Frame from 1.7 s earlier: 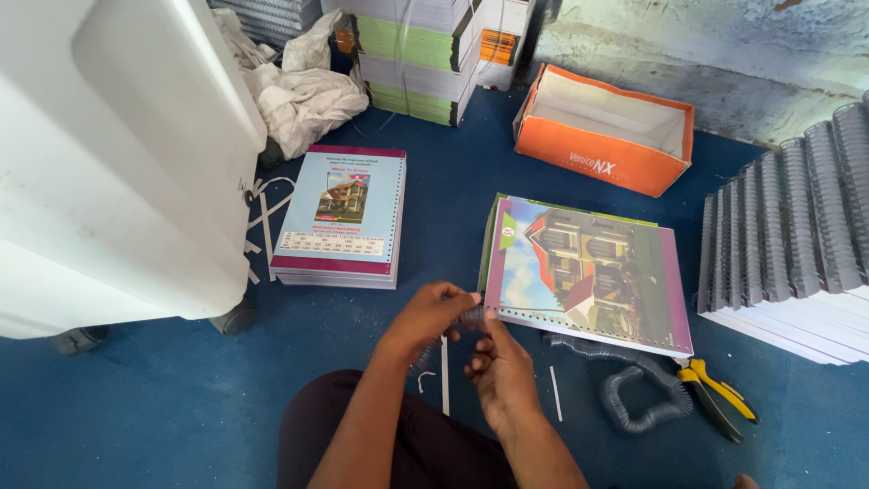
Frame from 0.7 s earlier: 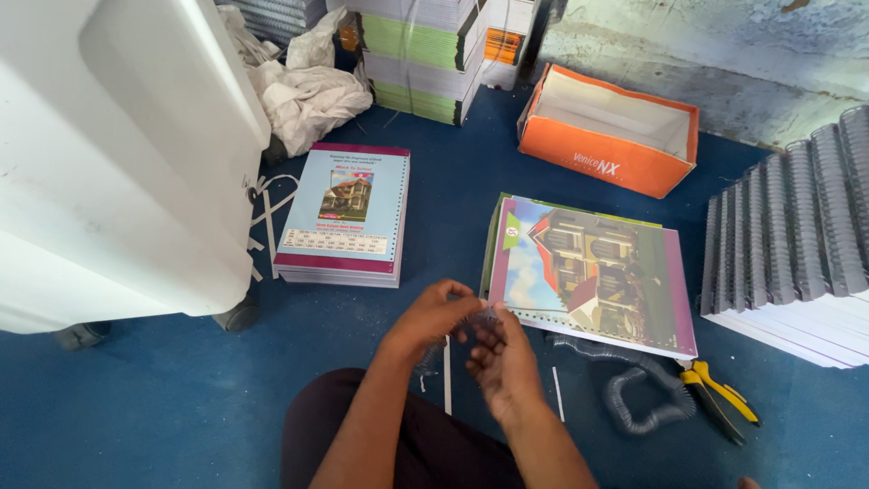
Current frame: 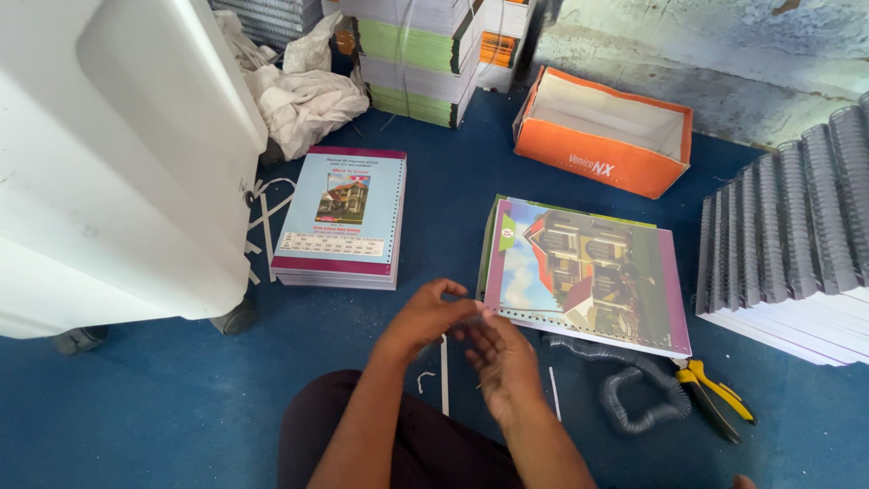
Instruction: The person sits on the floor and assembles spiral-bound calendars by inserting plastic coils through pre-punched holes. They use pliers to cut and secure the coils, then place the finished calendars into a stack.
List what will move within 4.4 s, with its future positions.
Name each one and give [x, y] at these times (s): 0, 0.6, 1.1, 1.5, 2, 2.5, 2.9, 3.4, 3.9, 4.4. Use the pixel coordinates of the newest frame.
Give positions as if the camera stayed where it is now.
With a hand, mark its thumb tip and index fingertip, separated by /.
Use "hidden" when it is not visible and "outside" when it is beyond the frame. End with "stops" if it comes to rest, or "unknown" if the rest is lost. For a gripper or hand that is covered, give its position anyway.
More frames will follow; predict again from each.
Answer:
left hand: [478, 305]/[466, 296] [473, 323]/[466, 291] [470, 317]/[469, 302] [472, 315]/[470, 312] [474, 314]/[471, 318] [474, 316]/[473, 316] [476, 328]/[475, 311] [479, 328]/[479, 309] [482, 323]/[481, 311] [482, 297]/[474, 326]
right hand: [492, 312]/[481, 311] [488, 311]/[481, 318] [486, 323]/[485, 325] [486, 323]/[487, 322] [492, 318]/[490, 329] [497, 317]/[497, 326] [504, 310]/[483, 322] [501, 307]/[482, 326] [504, 313]/[487, 320] [505, 314]/[494, 310]

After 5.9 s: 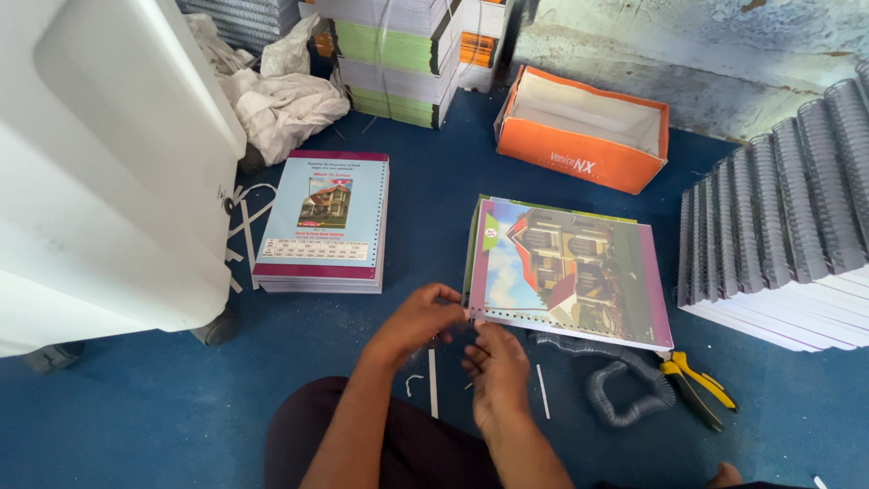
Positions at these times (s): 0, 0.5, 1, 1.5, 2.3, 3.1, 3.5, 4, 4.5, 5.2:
clear plastic spiral coil: [468, 318] [473, 316] [473, 317] [471, 318] [473, 318] [474, 316] [468, 318] [473, 322] [466, 330] [460, 338]
left hand: [466, 313]/[462, 303] [467, 321]/[461, 296] [471, 315]/[466, 303] [473, 301]/[465, 307] [480, 314]/[462, 295] [476, 322]/[463, 291] [467, 300]/[463, 307] [477, 306]/[467, 301] [488, 309]/[486, 314] [486, 310]/[485, 314]
right hand: [483, 325]/[484, 329] [480, 330]/[487, 325] [487, 325]/[486, 323] [497, 314]/[482, 325] [495, 311]/[480, 324] [492, 309]/[484, 315] [491, 323]/[491, 330] [496, 325]/[495, 326] [499, 322]/[497, 329] [492, 327]/[492, 326]

